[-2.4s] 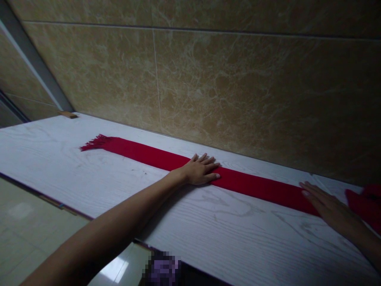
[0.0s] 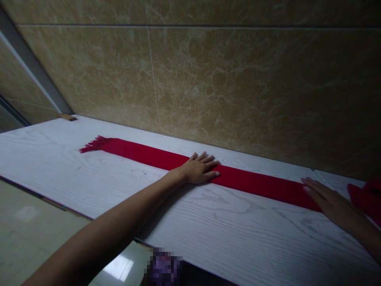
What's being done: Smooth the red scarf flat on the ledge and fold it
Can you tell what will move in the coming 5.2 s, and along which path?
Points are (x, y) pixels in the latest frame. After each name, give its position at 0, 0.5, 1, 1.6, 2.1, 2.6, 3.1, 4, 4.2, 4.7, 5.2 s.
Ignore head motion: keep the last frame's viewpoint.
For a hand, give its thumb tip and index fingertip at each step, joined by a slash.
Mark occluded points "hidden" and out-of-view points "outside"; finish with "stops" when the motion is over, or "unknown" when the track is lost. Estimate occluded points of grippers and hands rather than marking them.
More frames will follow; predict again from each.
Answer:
left hand: (220, 175)/(219, 162) (220, 175)/(219, 163) (220, 176)/(219, 163) (225, 185)/(222, 164) (225, 187)/(221, 163) stops

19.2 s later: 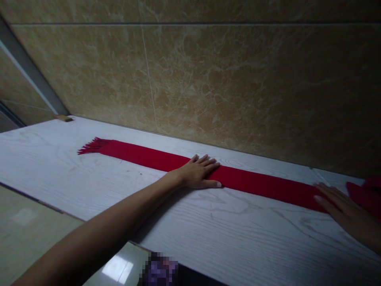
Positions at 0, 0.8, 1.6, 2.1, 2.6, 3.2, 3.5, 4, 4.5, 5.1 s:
long red fringed scarf: (226, 176) (226, 176) (229, 177) (231, 177) (231, 176) (230, 175) (243, 176) (242, 180) (239, 192) (230, 175)
left hand: (222, 188)/(220, 164) (222, 188)/(222, 165) (222, 189)/(222, 165) (222, 188)/(222, 165) (221, 187)/(222, 166) (221, 188)/(222, 166) (235, 172)/(233, 176) (264, 170)/(255, 175) (249, 166)/(251, 161) (227, 178)/(224, 163)
right hand: (314, 198)/(309, 189) (316, 197)/(311, 185) (333, 188)/(340, 198) (364, 170)/(376, 179) (255, 200)/(254, 200) (227, 226)/(221, 230) (233, 233)/(229, 236) (213, 227)/(220, 235) (269, 184)/(253, 192) (239, 170)/(235, 161)

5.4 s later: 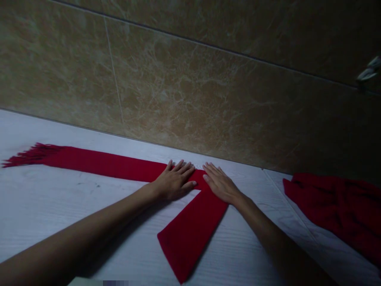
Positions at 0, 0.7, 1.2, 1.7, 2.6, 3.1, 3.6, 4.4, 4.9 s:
left hand: (197, 184)/(195, 168) (189, 180)/(188, 165) stops
right hand: (204, 173)/(202, 164) (197, 176)/(195, 167) (197, 177)/(197, 167) (213, 178)/(211, 169) (217, 173)/(213, 165) (210, 177)/(209, 167) stops

